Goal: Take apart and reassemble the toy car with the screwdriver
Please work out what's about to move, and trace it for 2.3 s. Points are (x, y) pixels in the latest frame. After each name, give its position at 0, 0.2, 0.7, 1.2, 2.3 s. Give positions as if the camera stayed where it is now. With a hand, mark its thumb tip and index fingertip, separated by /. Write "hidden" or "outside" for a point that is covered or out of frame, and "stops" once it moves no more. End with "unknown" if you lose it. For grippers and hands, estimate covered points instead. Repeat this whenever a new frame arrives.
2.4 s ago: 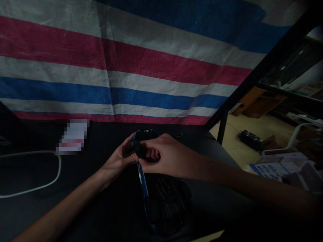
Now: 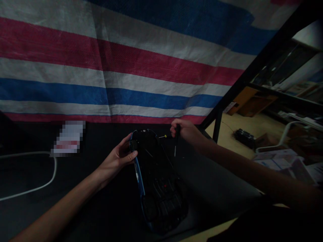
black-handled screwdriver: (177, 137) (175, 146) (171, 148) (173, 153) hidden
right hand: (179, 136)/(175, 131) (176, 144)/(169, 142) (170, 142)/(164, 140) (150, 132)/(152, 128) (132, 166)/(141, 129)

